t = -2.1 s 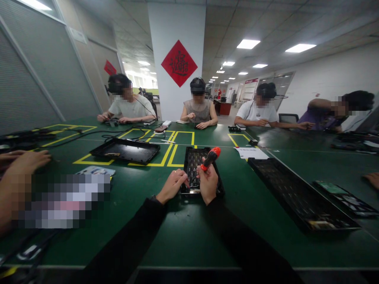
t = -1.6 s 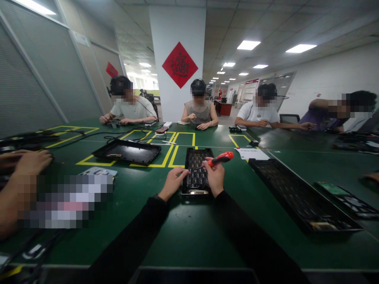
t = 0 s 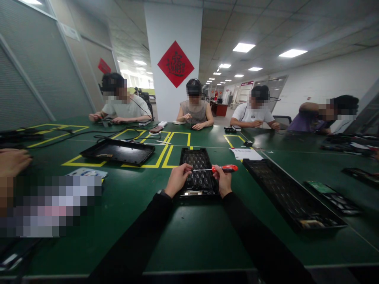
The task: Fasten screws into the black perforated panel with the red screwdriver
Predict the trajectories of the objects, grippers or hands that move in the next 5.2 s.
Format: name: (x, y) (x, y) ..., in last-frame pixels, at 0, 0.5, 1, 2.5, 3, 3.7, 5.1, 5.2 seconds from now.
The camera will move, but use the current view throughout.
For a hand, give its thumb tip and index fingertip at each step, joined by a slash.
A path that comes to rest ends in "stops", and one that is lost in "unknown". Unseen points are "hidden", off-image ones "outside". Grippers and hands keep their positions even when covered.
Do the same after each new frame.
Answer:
red and black screwdriver: (217, 169) (219, 169) (220, 169) (221, 167) (220, 167) (221, 166) (207, 159) (208, 159)
left hand: (191, 172)/(193, 169) (192, 171)/(192, 170) (192, 172)/(193, 169) (194, 171)/(195, 186) (195, 172)/(197, 185) (195, 173)/(196, 187) (200, 183)/(201, 183) (199, 182)/(200, 182)
right hand: (217, 166)/(214, 167) (220, 165)/(216, 166) (220, 166)/(216, 167) (215, 170)/(213, 170) (214, 170)/(212, 170) (218, 168)/(215, 168) (204, 169)/(199, 166) (205, 169)/(200, 166)

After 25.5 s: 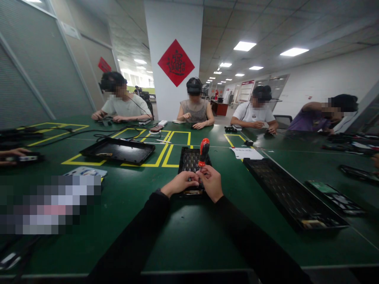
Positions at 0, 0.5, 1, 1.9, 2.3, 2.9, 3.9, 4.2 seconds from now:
red and black screwdriver: (203, 159) (202, 160) (205, 159) (210, 160) (220, 165) (217, 170) (223, 168) (218, 167)
left hand: (199, 184)/(198, 184) (199, 184)/(196, 184) (196, 188)/(197, 186) (192, 170)/(185, 173) (195, 175)/(193, 167) (195, 177)/(196, 176) (198, 173)/(201, 166) (196, 170)/(200, 174)
right hand: (200, 172)/(199, 168) (200, 171)/(198, 170) (201, 171)/(199, 169) (202, 162)/(203, 163) (208, 164)/(208, 164) (206, 170)/(206, 170) (215, 169)/(213, 169) (211, 170)/(211, 172)

